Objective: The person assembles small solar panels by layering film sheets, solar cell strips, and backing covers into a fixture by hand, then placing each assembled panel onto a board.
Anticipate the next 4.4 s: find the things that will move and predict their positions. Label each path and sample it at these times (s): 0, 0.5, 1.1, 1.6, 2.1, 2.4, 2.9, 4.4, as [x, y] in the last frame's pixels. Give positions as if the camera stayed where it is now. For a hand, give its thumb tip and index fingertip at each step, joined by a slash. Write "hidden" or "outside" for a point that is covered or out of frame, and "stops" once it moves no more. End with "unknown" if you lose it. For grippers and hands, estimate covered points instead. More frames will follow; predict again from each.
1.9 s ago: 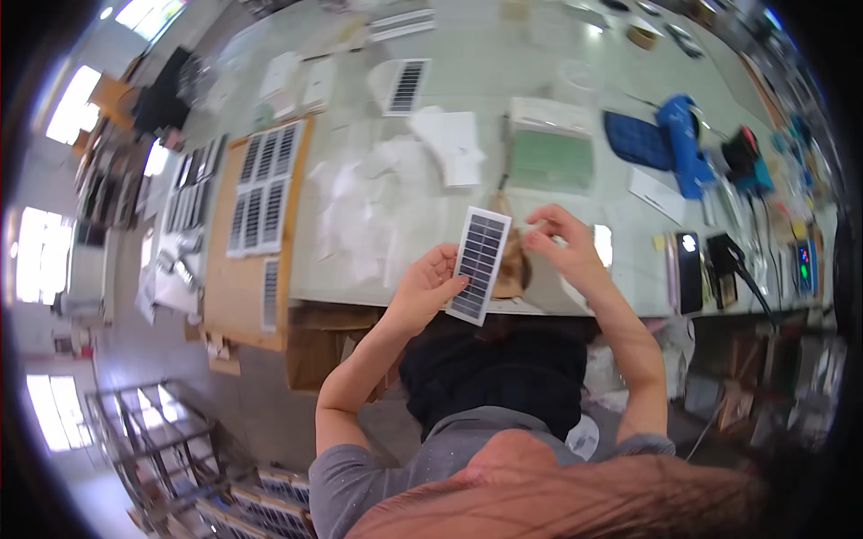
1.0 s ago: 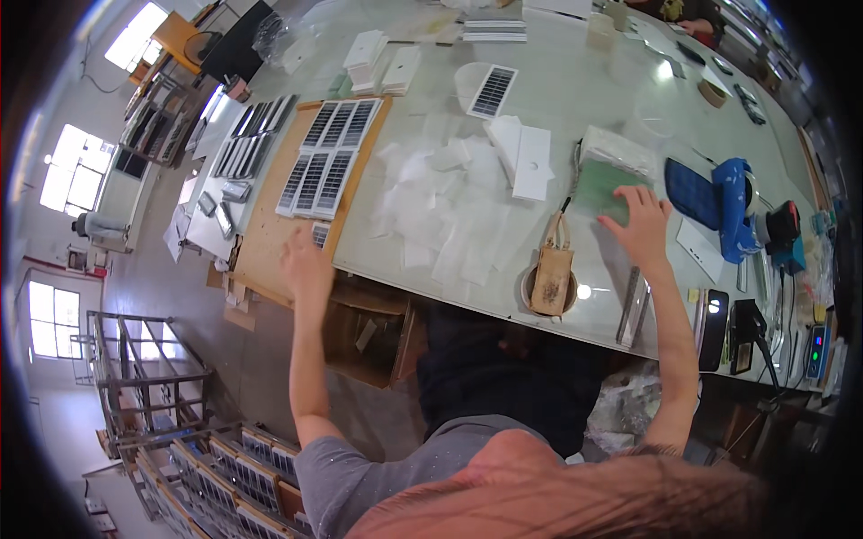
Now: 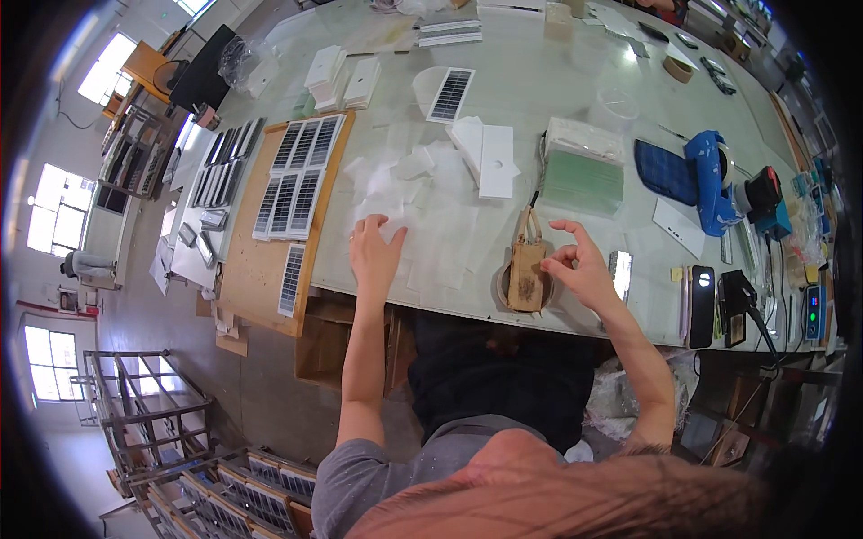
clear glass plate: [550, 263] [532, 272] hidden hidden hidden hidden hidden hidden
translucent film sheet: hidden [461, 273] [527, 287] [529, 276] [531, 270] [531, 270] [531, 270] [526, 247]
solar cell strip: hidden hidden hidden hidden [621, 283] [616, 291] [605, 281] [626, 237]
left hand: [397, 229]/[383, 221] [457, 260]/[457, 254] [508, 334]/[512, 326] [512, 323]/[513, 317] [518, 335]/[524, 315] [512, 340]/[522, 320] [508, 342]/[523, 321] [506, 275]/[518, 264]
right hand: [547, 262]/[552, 227] [530, 272]/[540, 238] [533, 261]/[546, 258] [532, 248]/[545, 245] [558, 246]/[573, 223] [617, 295]/[631, 252] [608, 269]/[615, 241] [638, 222]/[650, 201]

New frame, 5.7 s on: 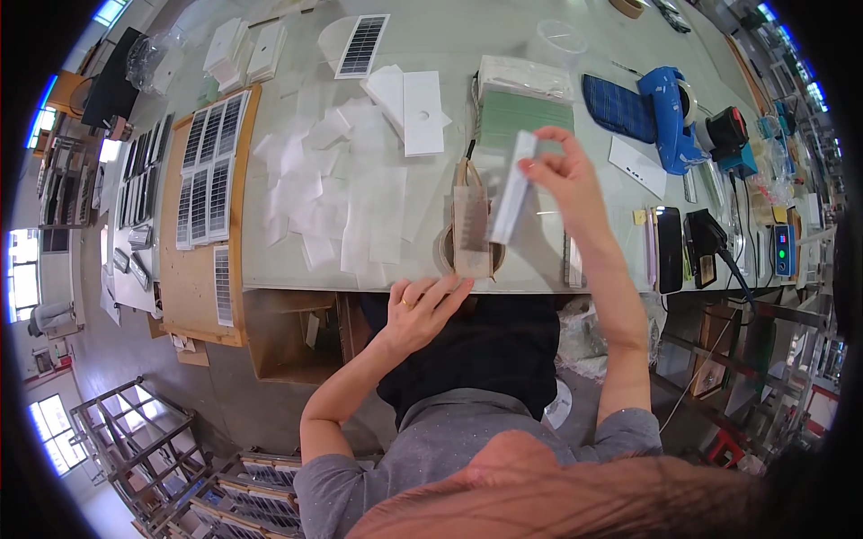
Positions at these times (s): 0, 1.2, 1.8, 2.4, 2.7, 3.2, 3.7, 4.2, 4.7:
translucent film sheet: [472, 232] [415, 204] [472, 223] [466, 233] [470, 234] hidden hidden hidden hidden
solar cell strip: [512, 187] [565, 196] [575, 203] [549, 207] [533, 208] [471, 232] [469, 240] stops
left hand: [447, 297]/[465, 279] [389, 219]/[403, 211] [436, 270]/[462, 258] [445, 294]/[463, 286] [449, 303]/[467, 292] [453, 303]/[471, 288] stops
right hand: [524, 166]/[532, 138] [580, 176]/[590, 149] [588, 183]/[598, 160] [557, 187]/[567, 161] [541, 186]/[552, 163] [474, 213]/[480, 185] stops

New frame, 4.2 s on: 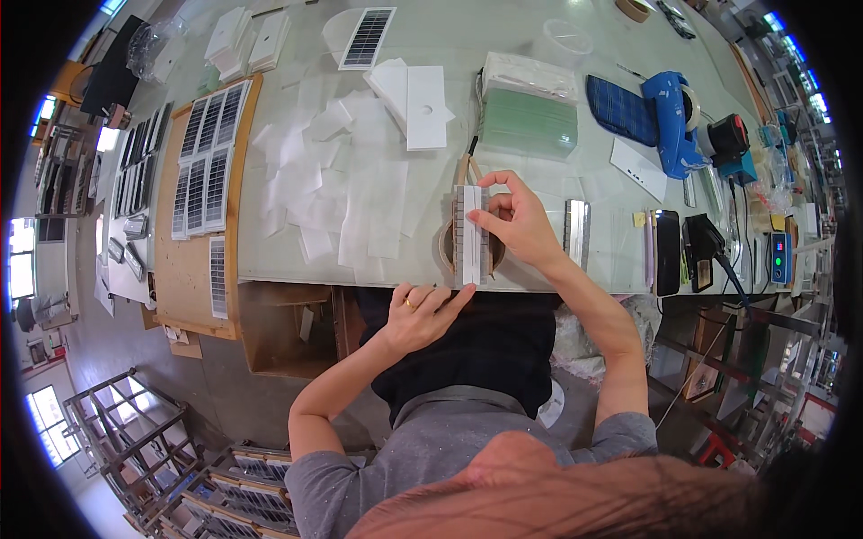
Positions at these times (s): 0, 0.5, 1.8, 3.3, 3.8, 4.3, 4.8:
white backing sheet with hole: [426, 106] [426, 106] [426, 106] [418, 97] [469, 234] stops
left hand: [450, 301]/[469, 288] [452, 300]/[472, 286] [427, 176]/[426, 142] [405, 122]/[404, 117] [456, 290]/[453, 287] [450, 290]/[446, 287] [448, 274]/[458, 263]
right hand: [472, 216]/[482, 189] [474, 214]/[485, 185] [471, 212]/[483, 193] [468, 182]/[478, 169] [483, 227]/[497, 230] [482, 230]/[500, 235] [479, 276]/[482, 249]

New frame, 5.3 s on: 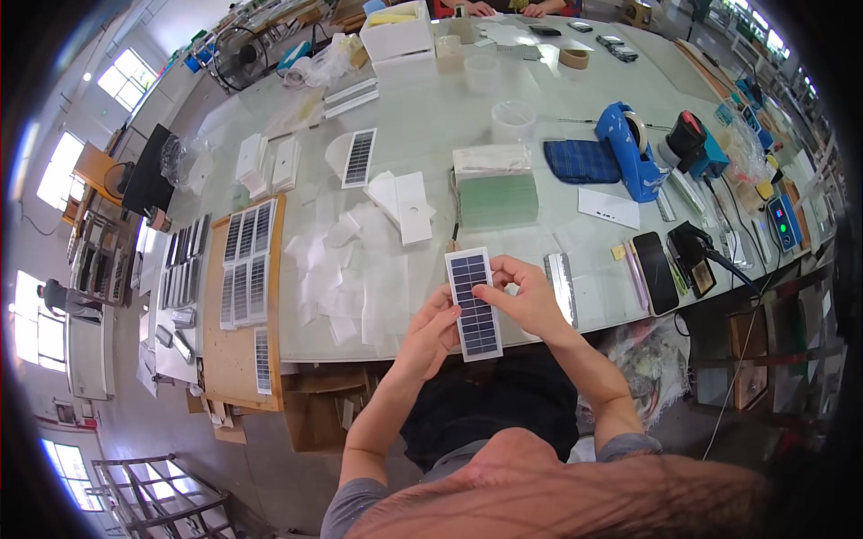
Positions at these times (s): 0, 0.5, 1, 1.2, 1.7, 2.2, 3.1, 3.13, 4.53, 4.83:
solar cell strip: [475, 305] [469, 310] [458, 315] [367, 328] [271, 353] [260, 357] stops
clear glass plate: hidden hidden hidden hidden hidden [484, 206] [455, 302] [451, 304] [435, 299] [435, 299]
translucent film sheet: hidden hidden hidden hidden hidden hidden [379, 302] [379, 303] [444, 335] [455, 373]
left hand: [457, 305]/[467, 282] [452, 313]/[462, 292] [438, 322]/[444, 309] [351, 332]/[354, 322] [256, 355]/[255, 350] [376, 284]/[359, 282] [383, 281]/[380, 281] [383, 282]/[381, 282] [387, 315]/[386, 318] [365, 302]/[357, 294]
right hand: [477, 293]/[475, 277] [503, 325]/[492, 326] [487, 344]/[484, 348] [491, 347]/[487, 340] [482, 352]/[479, 340] [505, 210]/[502, 193] [474, 279]/[461, 247] [462, 286]/[447, 259] [460, 340]/[458, 339] [473, 376]/[472, 369]

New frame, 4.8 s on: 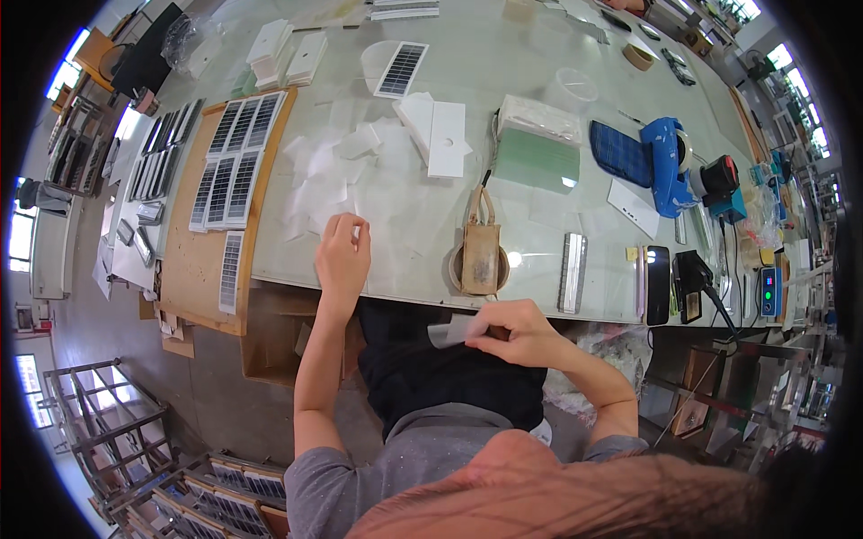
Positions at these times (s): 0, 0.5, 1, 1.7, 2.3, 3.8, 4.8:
translucent film sheet: [454, 330] [478, 282] [483, 265] [481, 255] [483, 252] hidden hidden
solar cell strip: [573, 272] [573, 272] [573, 272] [573, 272] [574, 270] [482, 257] [482, 259]
left hand: [365, 229]/[358, 218] [477, 317]/[457, 266] [464, 311]/[467, 307] [467, 308]/[465, 303] [463, 310]/[467, 304] [455, 323]/[478, 304] [460, 323]/[479, 305]
right hand: [474, 338]/[474, 331] [495, 270]/[496, 266] [495, 240]/[500, 236] [489, 235]/[499, 212] [573, 273]/[585, 231] [488, 240]/[494, 216] [485, 240]/[494, 220]

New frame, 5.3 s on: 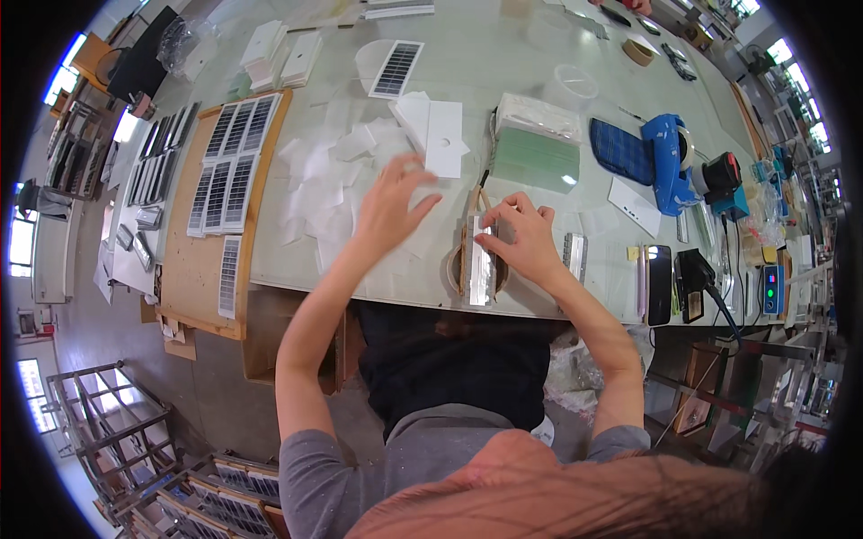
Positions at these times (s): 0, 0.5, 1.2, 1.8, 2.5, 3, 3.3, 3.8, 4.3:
white backing sheet with hole: [444, 139] [443, 140] [439, 128] [486, 241] [476, 260] [478, 259] [490, 249] hidden hidden
left hand: [435, 201]/[431, 185] [435, 180]/[434, 160] [430, 135]/[425, 141] [455, 301]/[463, 290] [451, 314]/[456, 311] [455, 307]/[463, 300] [462, 281]/[471, 266] [465, 274]/[471, 266] [444, 263]/[450, 258]
right hand: [480, 242]/[489, 226] [480, 242]/[488, 230] [470, 192]/[473, 187] [495, 206]/[498, 223] [482, 239]/[500, 239] [484, 264]/[505, 234] [498, 271]/[498, 257] [501, 256]/[497, 249] [507, 290]/[503, 282]

